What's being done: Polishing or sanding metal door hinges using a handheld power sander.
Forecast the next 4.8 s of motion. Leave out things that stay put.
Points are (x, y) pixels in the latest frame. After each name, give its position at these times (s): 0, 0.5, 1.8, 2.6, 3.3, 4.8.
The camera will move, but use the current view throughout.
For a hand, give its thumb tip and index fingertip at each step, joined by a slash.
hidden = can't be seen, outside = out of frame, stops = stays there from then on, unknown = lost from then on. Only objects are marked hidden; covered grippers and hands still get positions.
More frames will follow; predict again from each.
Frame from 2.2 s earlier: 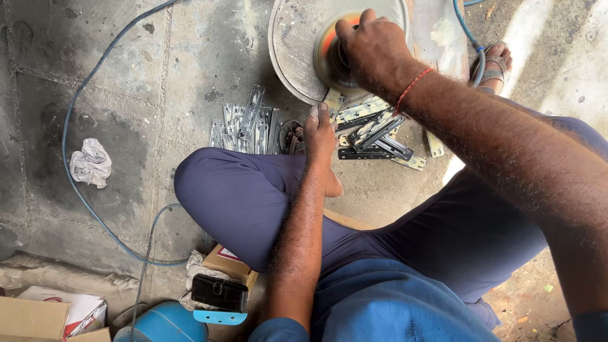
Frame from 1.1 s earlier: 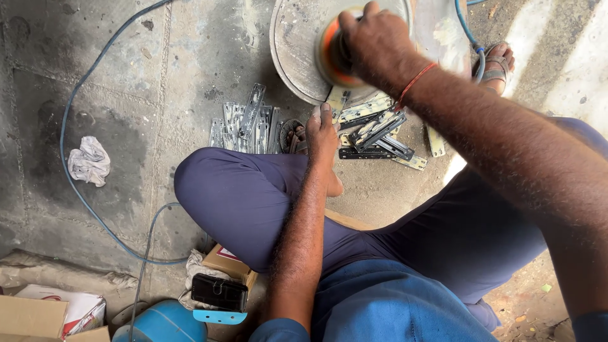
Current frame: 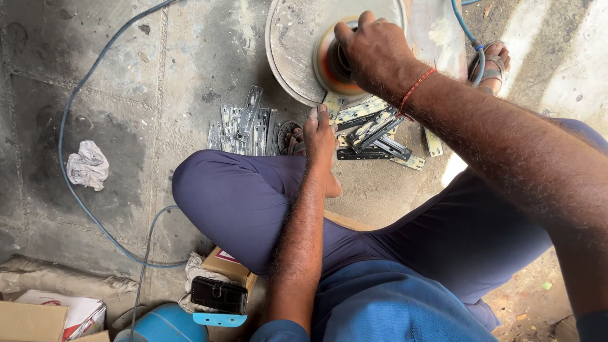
orange and black air sander: (348, 57) (375, 28) (364, 38) (372, 27) (354, 47) outside
long metal hinge with yellowish patches: (333, 101) (344, 83) (343, 89) (346, 86) (339, 93) (348, 88)
left hand: (322, 107)/(320, 107) (324, 108)/(327, 105) (326, 107)/(332, 107) (329, 107)/(334, 107) (325, 107)/(326, 108) (350, 120)/(351, 122)
right hand: (364, 66)/(355, 30) (382, 43)/(390, 6) (375, 56)/(379, 10) (380, 44)/(388, 6) (371, 63)/(366, 14) (429, 27)/outside

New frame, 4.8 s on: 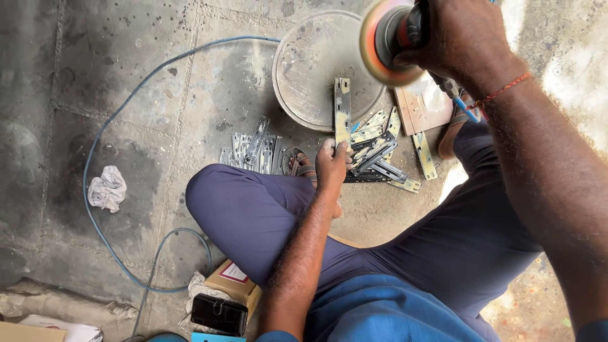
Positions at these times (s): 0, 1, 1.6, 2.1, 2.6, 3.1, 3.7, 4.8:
orange and black air sander: (399, 38) (364, 113) (368, 114) (369, 108) (369, 115) (366, 116) (363, 112) (355, 127)
long metal hinge with yellowish patches: (342, 114) (334, 116) (338, 117) (336, 120) (337, 118) (337, 118) (333, 123) (339, 112)
left hand: (344, 142)/(346, 144) (317, 133)/(322, 134) stops
right hand: (405, 61)/(422, 9) (375, 129)/(371, 93) (385, 128)/(376, 90) (386, 125)/(377, 86) (384, 128)/(378, 92) (378, 131)/(372, 94) (381, 124)/(369, 89) (371, 139)/(361, 113)

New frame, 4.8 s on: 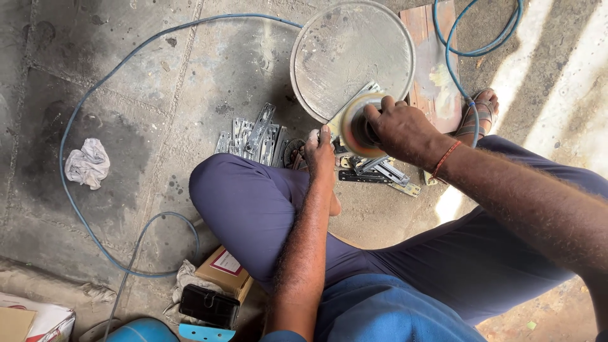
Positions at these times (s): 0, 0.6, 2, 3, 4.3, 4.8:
orange and black air sander: (369, 124) (384, 104) (356, 113) (358, 104) (361, 98) (356, 95)
long metal hinge with yellowish patches: (350, 107) (346, 116) hidden (334, 131) (335, 126) (335, 125)
right hand: (384, 139)/(377, 111) (399, 124)/(393, 85) (369, 121)/(367, 95) (371, 115)/(370, 87) (369, 117)/(368, 82) (361, 117)/(366, 79)

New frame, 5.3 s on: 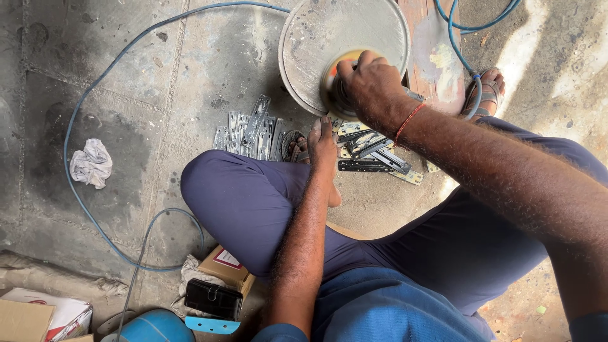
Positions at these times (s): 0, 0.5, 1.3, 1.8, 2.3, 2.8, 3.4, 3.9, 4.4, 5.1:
orange and black air sander: (353, 85) (357, 79) (399, 51) (447, 24) (454, 31) (403, 78) (371, 72) (364, 71) (353, 78) (347, 80)
long metal hinge with yellowish patches: (333, 116) (334, 111) (341, 93) (351, 57) (354, 77) (348, 105) (345, 112) (342, 113) (338, 117) (331, 117)
left hand: (325, 117)/(331, 118) (324, 117)/(332, 119) (314, 114)/(321, 119) (353, 41)/(338, 42) (351, 90)/(353, 93) (337, 128)/(328, 128) (337, 127)/(325, 124) (336, 125)/(328, 122) (330, 123)/(328, 122) (321, 119)/(330, 122)
right hand: (361, 100)/(359, 67) (364, 95)/(365, 55) (408, 59)/(418, 16) (442, 50)/outside (449, 60)/(481, 2) (414, 95)/(419, 46) (382, 90)/(380, 50) (369, 94)/(376, 46) (362, 95)/(363, 52) (354, 100)/(356, 50)

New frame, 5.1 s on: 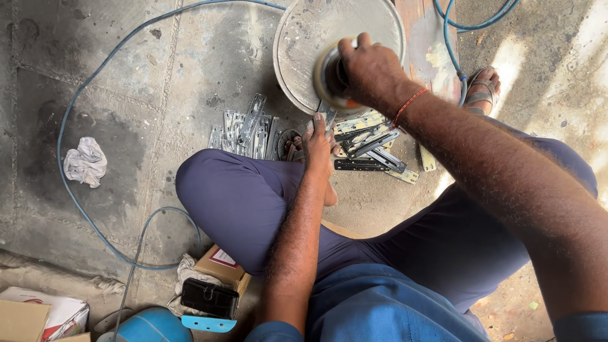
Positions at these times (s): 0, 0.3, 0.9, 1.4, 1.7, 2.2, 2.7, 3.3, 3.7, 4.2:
orange and black air sander: (343, 74) (354, 69) (356, 83) (351, 100) (350, 83) (361, 84) (350, 79) (355, 87) (350, 111) (352, 74)
long metal hinge with yellowish patches: (327, 112) (329, 106) (326, 107) (332, 95) (328, 113) (330, 104) (330, 110) (329, 111) (340, 83) (332, 109)
right hand: (350, 94)/(351, 44) (356, 94)/(365, 44) (361, 99)/(361, 57) (365, 114)/(360, 78) (363, 98)/(357, 56) (372, 98)/(367, 60) (363, 90)/(357, 56) (364, 101)/(360, 63) (364, 126)/(357, 93) (360, 88)/(361, 43)

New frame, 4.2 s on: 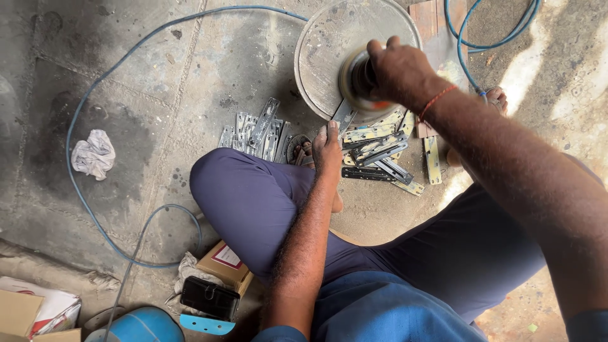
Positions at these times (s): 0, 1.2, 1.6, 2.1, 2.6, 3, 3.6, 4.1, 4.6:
orange and black air sander: (369, 80) (361, 100) (373, 98) (370, 108) (377, 105) (380, 103) (371, 127) (404, 91) (402, 92)
long metal hinge with yellowish patches: (344, 113) (339, 125) (343, 116) (366, 79) (345, 116) (349, 109) (374, 92) (361, 106) (360, 108)
right hand: (375, 94)/(380, 50) (373, 116)/(372, 82) (387, 117)/(387, 77) (385, 127)/(382, 89) (385, 124)/(389, 83) (386, 125)/(393, 84) (381, 145)/(380, 111) (408, 111)/(422, 68) (402, 112)/(418, 65)

